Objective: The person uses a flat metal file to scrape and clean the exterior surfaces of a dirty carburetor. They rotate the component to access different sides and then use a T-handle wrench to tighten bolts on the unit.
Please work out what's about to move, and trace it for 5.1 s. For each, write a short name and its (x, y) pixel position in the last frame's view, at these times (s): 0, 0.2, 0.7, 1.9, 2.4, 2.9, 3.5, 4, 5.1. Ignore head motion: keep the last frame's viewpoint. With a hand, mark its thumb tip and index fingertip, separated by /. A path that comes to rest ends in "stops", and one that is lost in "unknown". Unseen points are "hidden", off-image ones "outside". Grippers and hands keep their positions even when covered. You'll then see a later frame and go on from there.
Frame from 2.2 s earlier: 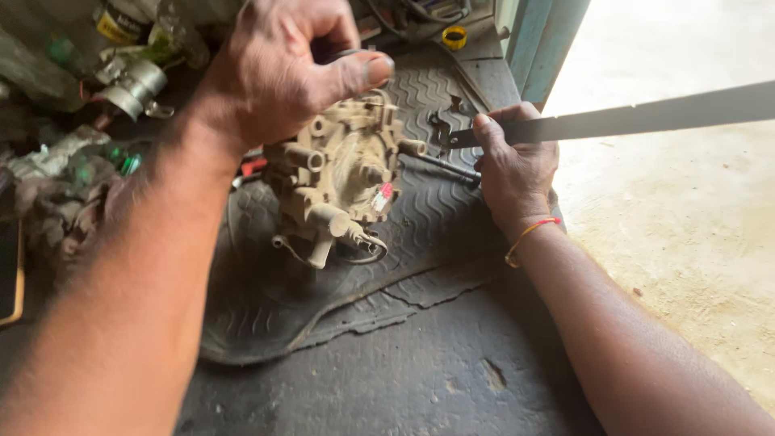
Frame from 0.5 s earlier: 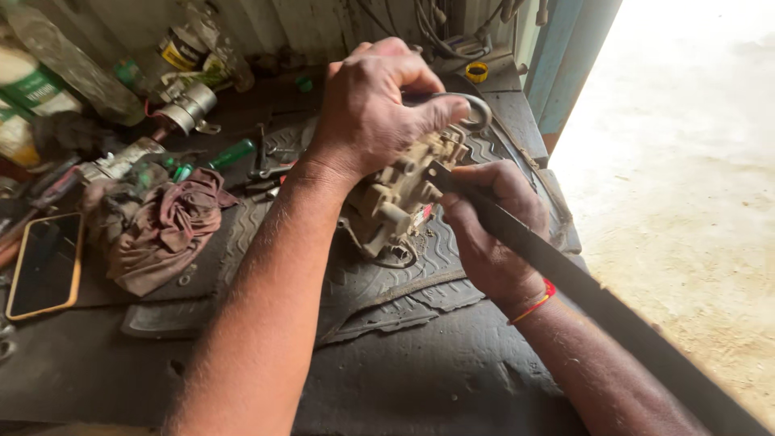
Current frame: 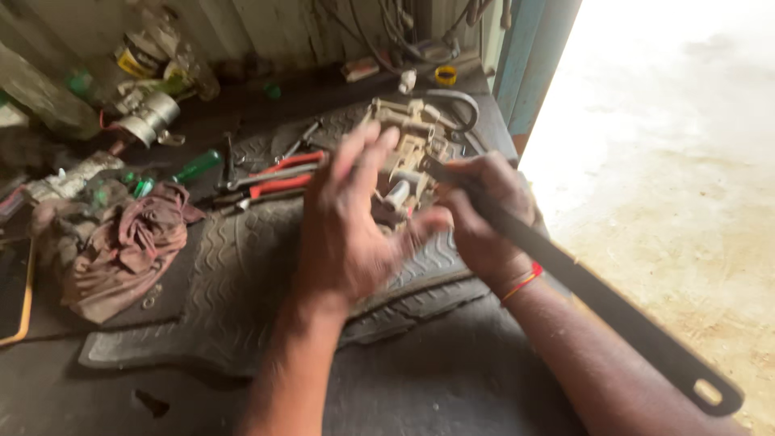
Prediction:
dirty metal carburetor with hose: (406, 163) (397, 161) (386, 158) (370, 179) (363, 181) (366, 178) (377, 175) (374, 175) (364, 170)
long flat metal saw blade: (581, 285) (580, 274) (588, 264) (587, 140) (575, 150) (588, 178) (600, 189) (597, 229) (556, 254)
left hand: (444, 216)/(384, 132) (427, 206)/(355, 134) (397, 198)/(342, 162) (350, 196)/(319, 158) (348, 194)/(312, 160) (346, 197)/(311, 158) (355, 191)/(313, 146) (350, 190)/(308, 143) (336, 185)/(299, 139)
right hand: (449, 183)/(451, 171) (442, 187)/(444, 177) (446, 180)/(451, 163) (429, 163)/(430, 172) (411, 170)/(413, 179) (427, 171)/(427, 182) (429, 174)/(430, 181) (424, 183)/(430, 177) (392, 202)/(394, 190)

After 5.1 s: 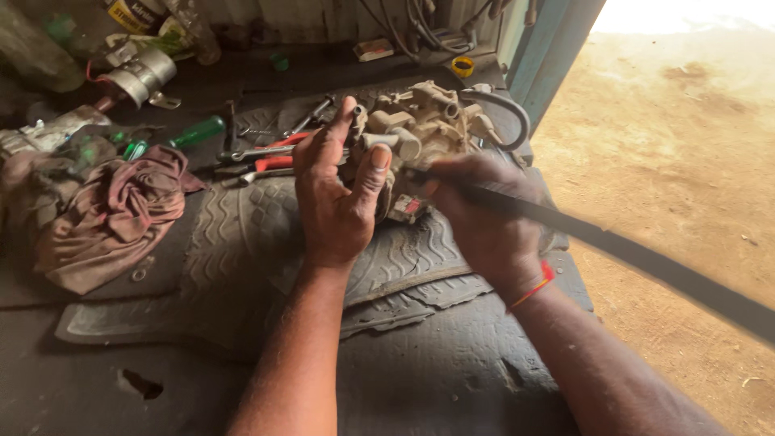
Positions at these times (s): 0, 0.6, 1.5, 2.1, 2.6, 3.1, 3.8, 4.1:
dirty metal carburetor with hose: (414, 143) (418, 147) (410, 141) (416, 140) (415, 138) (401, 156) (405, 143) (404, 145)
long flat metal saw blade: (605, 242) (595, 221) (571, 240) (587, 231) (559, 203) (538, 209) (548, 203) (527, 189)
left hand: (387, 154)/(347, 103) (386, 154)/(348, 104) (387, 168)/(351, 108) (377, 191)/(354, 106) (382, 187)/(353, 111) (376, 185)/(354, 123) (393, 105)/(363, 104) (393, 115)/(365, 106)
right hand: (436, 179)/(439, 167) (448, 166)/(450, 155) (421, 191)/(425, 179) (415, 208)/(417, 190) (420, 197)/(420, 180) (419, 198)/(418, 182) (449, 204)/(451, 187) (470, 192)/(473, 179)

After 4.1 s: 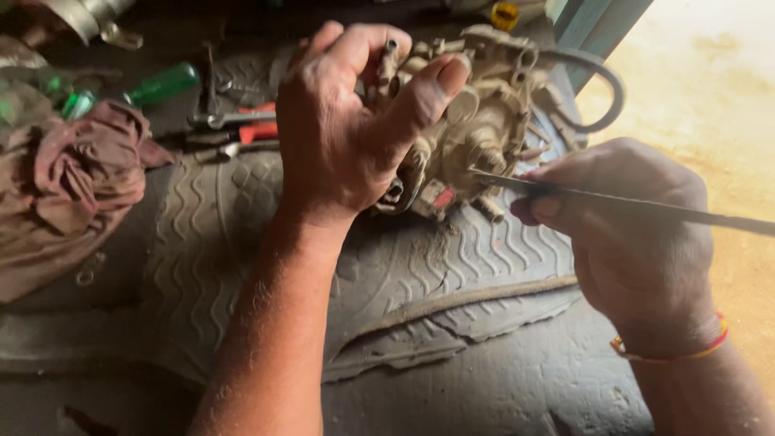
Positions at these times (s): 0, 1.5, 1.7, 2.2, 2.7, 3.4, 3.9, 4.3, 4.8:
dirty metal carburetor with hose: (460, 127) (457, 137) (458, 138) (454, 126) (452, 126) (445, 138) (462, 125) (459, 118) (459, 115)
long flat metal saw blade: (648, 207) (697, 176) (706, 179) (693, 146) (687, 171) (630, 196) (656, 196) (682, 174) (704, 170)
left hand: (457, 76)/(398, 58) (430, 75)/(399, 51) (426, 78)/(398, 48) (397, 68)/(400, 48) (415, 50)/(403, 26) (408, 72)/(402, 55) (442, 50)/(393, 32) (430, 42)/(392, 35) (414, 32)/(380, 25)
right hand: (545, 201)/(556, 184) (558, 175)/(553, 171) (538, 172)/(551, 172) (540, 166)/(550, 163) (524, 171)/(539, 169) (461, 212)/(466, 204) (462, 209)/(466, 195) (482, 205)/(485, 199) (519, 185)/(526, 173)

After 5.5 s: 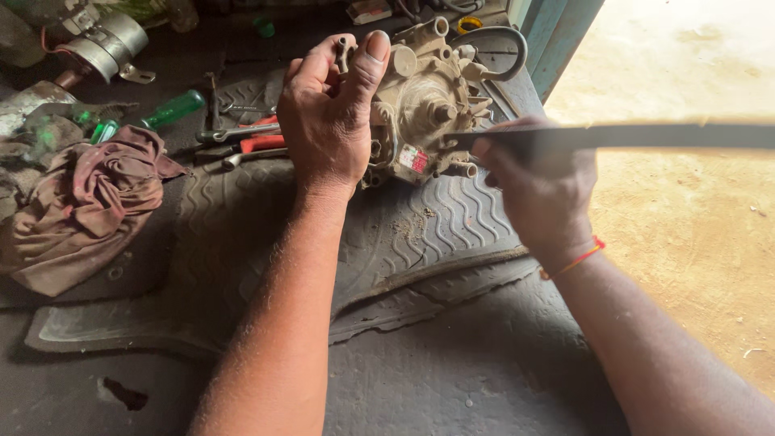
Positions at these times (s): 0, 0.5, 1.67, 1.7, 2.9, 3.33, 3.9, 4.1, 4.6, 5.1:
dirty metal carburetor with hose: (421, 107) (423, 102) (428, 105) (428, 105) (408, 96) (382, 89) stops
long flat metal saw blade: (630, 136) (635, 135) (681, 149) (679, 147) (690, 150) (672, 138) (662, 128) (666, 151) (629, 155) (642, 144)
left hand: (383, 44)/(363, 46) (388, 45)/(372, 59) (388, 39)/(369, 60) (390, 41)/(372, 68) (341, 28)/(343, 37) (313, 30)/(324, 60) (374, 103)/(335, 67) (369, 97)/(336, 78) (367, 94)/(341, 72) (372, 95)/(345, 74)
right hand: (476, 148)/(482, 146) (478, 149)/(477, 148) (508, 138)/(509, 117) (508, 137)/(508, 117) (507, 124)/(510, 114) (498, 114)/(498, 107) (492, 128)/(494, 124) (499, 128)/(502, 120) (464, 131)/(464, 114) (491, 119)/(494, 115)

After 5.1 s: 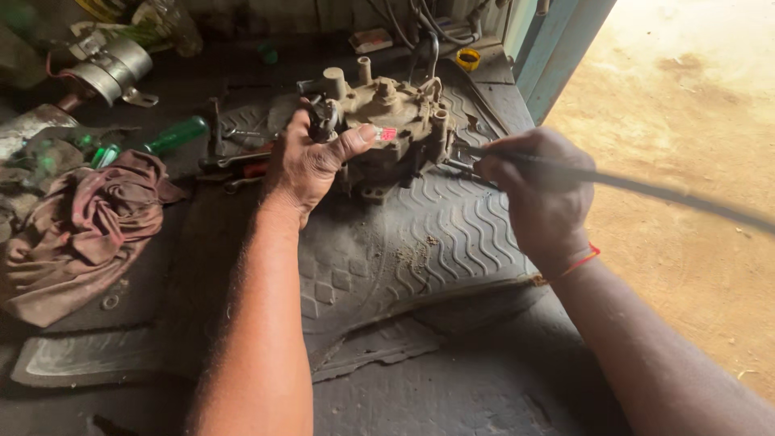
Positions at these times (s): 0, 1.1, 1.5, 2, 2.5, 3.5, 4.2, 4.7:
dirty metal carburetor with hose: (383, 126) (382, 118) (382, 124) (384, 124) (381, 127) (364, 155) (333, 122) (379, 145)
long flat metal saw blade: (630, 185) (460, 336) (376, 327) stops
T-handle socket wrench: (460, 170) (460, 170) (460, 170) (460, 170) (464, 167) (438, 236) (469, 164) (639, 105)
left hand: (372, 135)/(347, 110) (368, 124)/(343, 105) (369, 125)/(346, 106) (364, 128)/(341, 107) (381, 157)/(297, 89) (317, 121)/(302, 93) (264, 104)/(261, 96) (344, 115)/(291, 86)
right hand: (486, 158)/(489, 155) (428, 236)/(415, 224) (409, 254)/(384, 242) (506, 158)/(497, 144) (478, 181)/(483, 174) (434, 206)/(436, 188) (468, 156)/(471, 158) (592, 104)/(592, 93)

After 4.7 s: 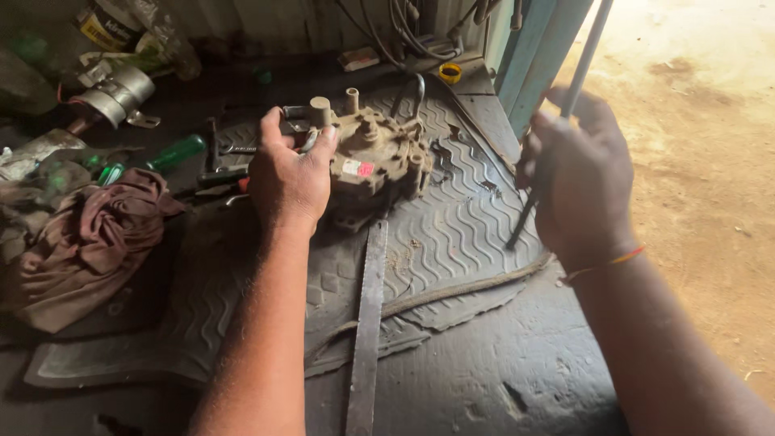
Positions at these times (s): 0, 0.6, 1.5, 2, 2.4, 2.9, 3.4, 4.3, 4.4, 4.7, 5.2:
dirty metal carburetor with hose: (366, 157) (364, 171) (364, 171) (364, 171) (364, 171) (364, 171) (364, 171) (386, 160) (385, 159) (385, 159) (384, 150)
T-handle socket wrench: (567, 111) (631, 208) (547, 313) (544, 306) (544, 291) (539, 293) (543, 272) (579, 217) (576, 214) (572, 216) (572, 209)
left hand: (332, 132)/(282, 107) (436, 168)/(436, 206) (500, 223)/(511, 251) (501, 222)/(515, 252) (496, 222)/(514, 249) (493, 220)/(511, 246) (387, 93)/(361, 109) (413, 130)/(372, 113) (410, 131)/(372, 119) (408, 127)/(373, 106) (401, 120)/(368, 108)
right hand: (552, 113)/(552, 103) (594, 199)/(597, 179) (667, 432)/(654, 370) (660, 427)/(627, 386) (648, 382)/(631, 371) (635, 422)/(629, 384) (644, 381)/(621, 340) (700, 235)/(687, 257) (702, 236)/(690, 257) (705, 255)/(702, 284) (680, 274)/(692, 274)

